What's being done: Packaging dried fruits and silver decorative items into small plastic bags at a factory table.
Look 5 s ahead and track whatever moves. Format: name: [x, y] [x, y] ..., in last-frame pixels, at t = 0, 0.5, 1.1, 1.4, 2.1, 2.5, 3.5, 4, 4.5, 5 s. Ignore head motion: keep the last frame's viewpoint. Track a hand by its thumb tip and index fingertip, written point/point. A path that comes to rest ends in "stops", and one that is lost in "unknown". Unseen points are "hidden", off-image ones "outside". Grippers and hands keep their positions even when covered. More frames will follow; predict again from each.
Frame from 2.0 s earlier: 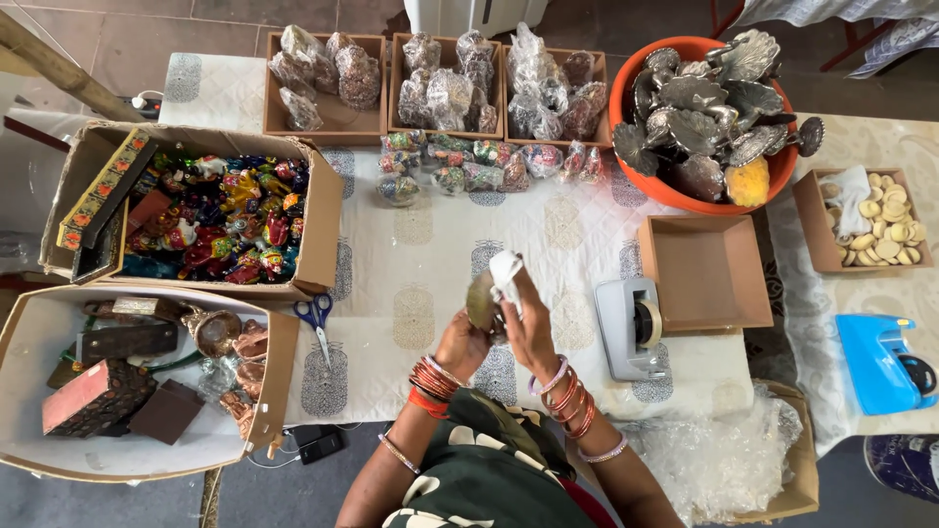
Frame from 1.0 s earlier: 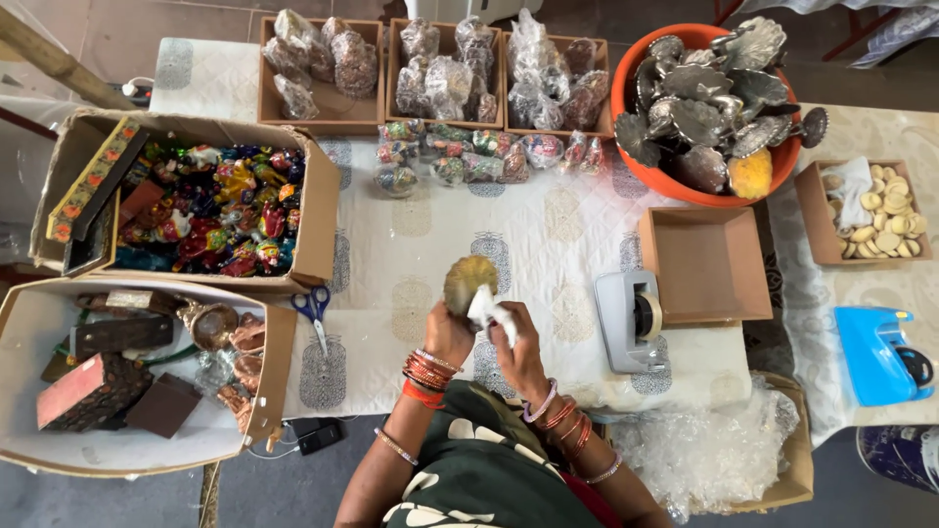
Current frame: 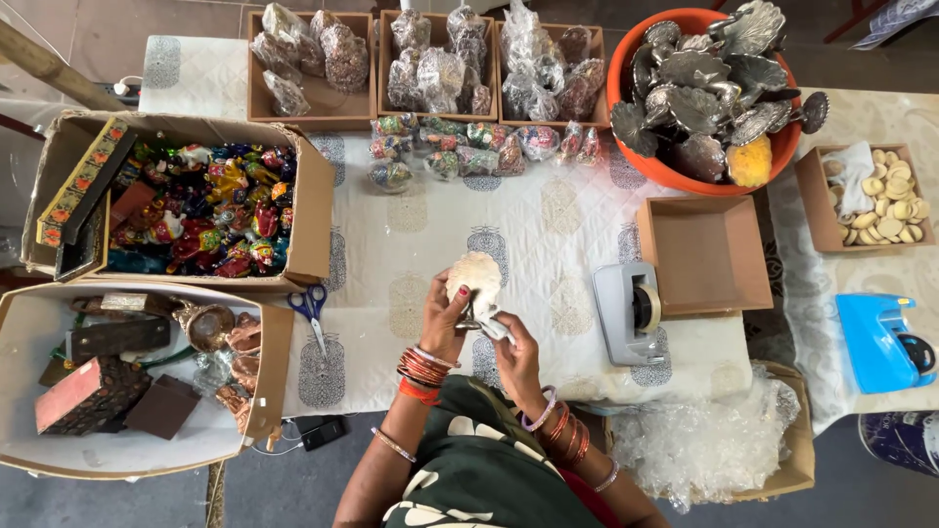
silver peacock figurine: [472, 285] [484, 299] [465, 297] [449, 291] [453, 294] [459, 305] [460, 295] [460, 294] [460, 299] [465, 301]
small white cloth: [491, 324] [516, 298] [479, 297] [461, 324] [490, 304] [483, 316] [471, 322] [474, 321] [501, 318] [501, 331]
left hand: [467, 289]/[461, 269] [467, 298]/[469, 266] [436, 285]/[471, 267] [420, 289]/[454, 259] [408, 276]/[466, 255] [425, 281]/[482, 277] [422, 271]/[478, 266] [423, 275]/[471, 265] [421, 277]/[474, 267] [428, 274]/[479, 270]
right hand: [489, 334]/[488, 317] [503, 307]/[505, 284] [474, 309]/[477, 292] [470, 343]/[462, 322] [499, 322]/[493, 301] [489, 315]/[485, 298] [484, 341]/[469, 326] [491, 335]/[474, 324] [510, 318]/[500, 306] [499, 329]/[490, 319]

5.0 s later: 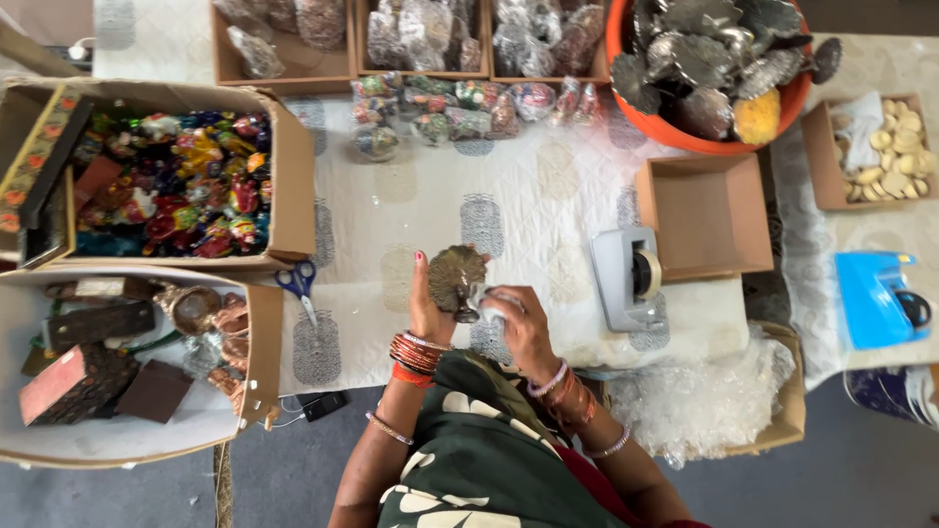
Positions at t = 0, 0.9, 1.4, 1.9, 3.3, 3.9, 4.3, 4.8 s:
silver peacock figurine: [456, 280] [443, 259] [441, 264] [422, 260] stops
small white cloth: [494, 307] [540, 266] stops
clear bubble wrap sheet: hidden hidden [709, 400] [738, 390] [577, 289] [459, 278] [411, 228] [455, 229]
left hand: [416, 254]/[469, 246] [425, 246]/[421, 231] [458, 257]/[458, 242] [543, 315]/[553, 306] [547, 267]/[562, 253] [433, 245]/[445, 237] [383, 218]/[382, 202] [465, 285]/[459, 256]
right hand: [493, 306]/[483, 297] [674, 401]/[687, 395] [703, 416]/[708, 424] [718, 413]/[746, 413] [652, 404]/[658, 399] [646, 397]/[658, 383] [714, 399]/[720, 390] [525, 309]/[516, 298]

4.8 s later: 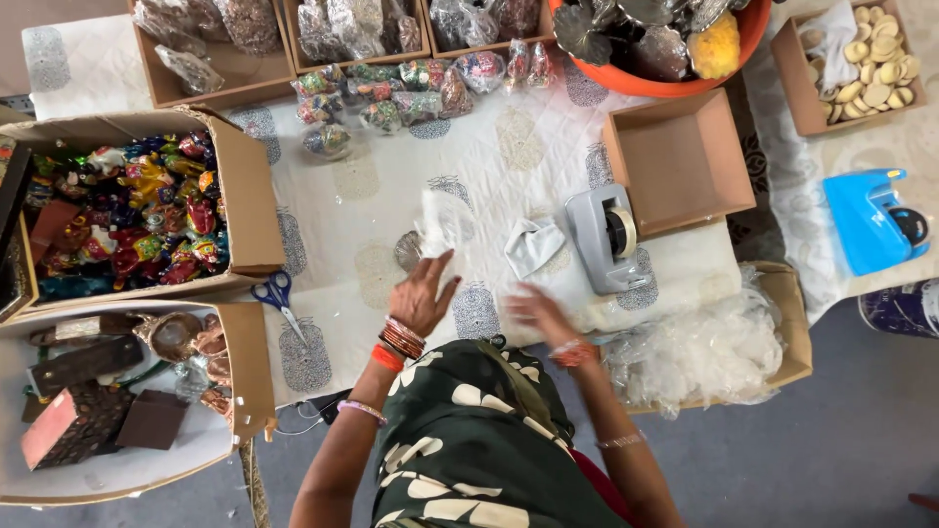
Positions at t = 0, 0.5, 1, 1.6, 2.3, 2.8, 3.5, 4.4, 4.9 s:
silver peacock figurine: [412, 251] [412, 251] [412, 251] [412, 251] [424, 264] [472, 297] [489, 328] [478, 269] [489, 249]
clear bubble wrap sheet: [445, 223] [460, 286] [422, 260] [425, 250] [424, 242] [476, 260] [486, 295] [460, 278] [460, 260]
left hand: [461, 277]/[452, 249] [412, 264]/[423, 273] [354, 253]/[360, 254] [397, 268]/[372, 261] [405, 274]/[401, 252] [445, 300]/[448, 277] [462, 321]/[467, 291] [443, 284]/[451, 257] [431, 300]/[420, 257]
right hand: [525, 295]/[516, 284] [489, 274]/[465, 259] [478, 248]/[477, 224] [463, 248]/[468, 235] [483, 252]/[482, 241] [526, 212]/[512, 174] [519, 200]/[515, 206] [508, 266]/[508, 234] [518, 254]/[526, 231]

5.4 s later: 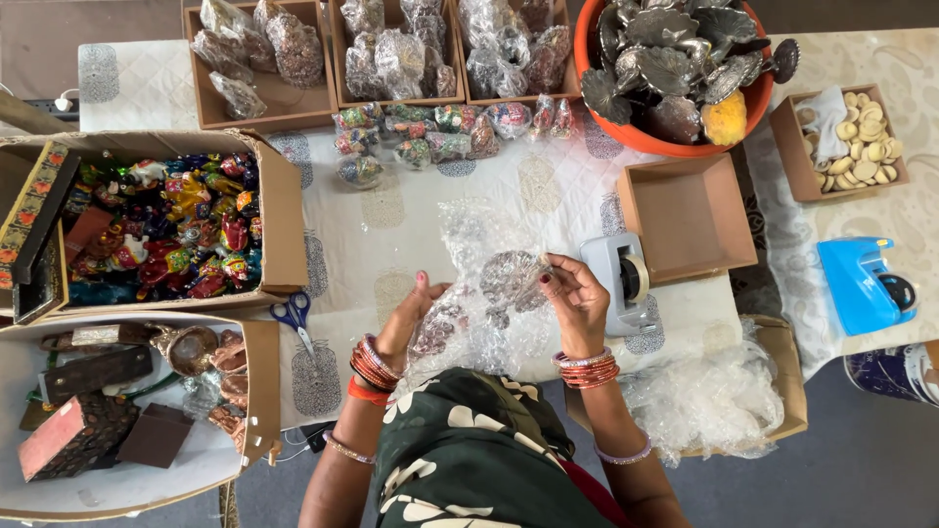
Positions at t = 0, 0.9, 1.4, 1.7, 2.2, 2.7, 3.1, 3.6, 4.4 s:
silver peacock figurine: [512, 282] [503, 272] [490, 283] [487, 264] [478, 258] [486, 259] [508, 251] [507, 253] [432, 282]
clear bubble wrap sheet: [481, 293] [477, 289] [474, 302] [469, 288] [464, 277] [459, 273] [475, 268] [475, 256] [476, 291]
left hand: [421, 274]/[461, 292] [415, 295]/[433, 293] [466, 297]/[491, 282] [456, 291]/[480, 285] [423, 275]/[463, 262] [434, 286]/[472, 273] [453, 329]/[453, 286] [469, 312]/[466, 291] [429, 298]/[428, 286]
right hand: [544, 278]/[550, 256] [534, 272]/[543, 251] [516, 281]/[523, 245] [474, 345]/[469, 308] [469, 345]/[463, 307] [493, 307]/[492, 293] [503, 298]/[506, 288] [493, 299]/[495, 293] [575, 293]/[584, 251]

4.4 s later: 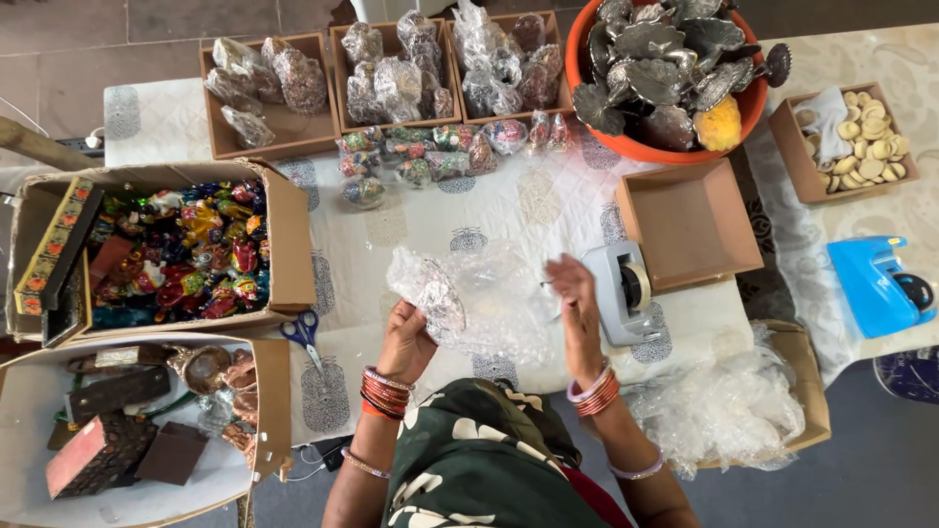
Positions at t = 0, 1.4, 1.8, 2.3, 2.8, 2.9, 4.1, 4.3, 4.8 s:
silver peacock figurine: [430, 293] [450, 297] [461, 296] [457, 314] [455, 309] [450, 298] [454, 302] [458, 300] [462, 302]
clear bubble wrap sheet: [472, 301] [478, 296] [476, 302] [469, 314] [467, 317] [461, 310] [477, 334] [477, 334] [483, 326]
left hand: [427, 310]/[426, 298] [440, 301]/[441, 293] [454, 305]/[459, 283] [452, 330]/[459, 301] [458, 334]/[448, 287] [455, 332]/[435, 280] [459, 316]/[456, 290] [471, 315]/[466, 288] [483, 322]/[470, 282]
right hand: [564, 298]/[574, 257] [601, 293]/[537, 259] [523, 314]/[512, 293] [493, 377]/[501, 318] [470, 400]/[489, 337] [465, 389]/[480, 323] [511, 335]/[545, 243] [511, 316]/[529, 241] [511, 310]/[513, 260]

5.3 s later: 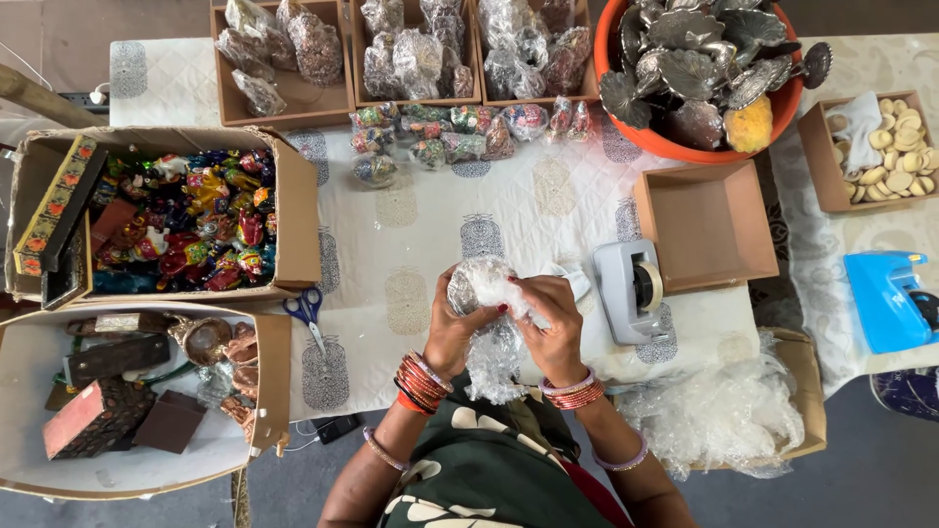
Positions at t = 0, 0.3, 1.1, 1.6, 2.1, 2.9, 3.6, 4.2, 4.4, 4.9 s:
clear bubble wrap sheet: [493, 320] [490, 321] [489, 317] [494, 321] [486, 314] [489, 321] [481, 320] [504, 323] [505, 308] [511, 310]
left hand: [494, 309]/[468, 265] [485, 314]/[466, 270] [482, 294]/[470, 263] [493, 300]/[485, 266] [484, 291]/[483, 264] [494, 301]/[488, 278] [468, 283]/[485, 277] [499, 298]/[504, 284] [501, 304]/[498, 281] [497, 318]/[499, 283]
right hand: [511, 308]/[515, 281] [516, 306]/[502, 288] [502, 319]/[504, 288] [518, 333]/[525, 290] [524, 350]/[533, 319] [523, 324]/[514, 323] [530, 327]/[576, 280] [504, 374]/[539, 321] [516, 347]/[561, 276] [511, 324]/[561, 236]

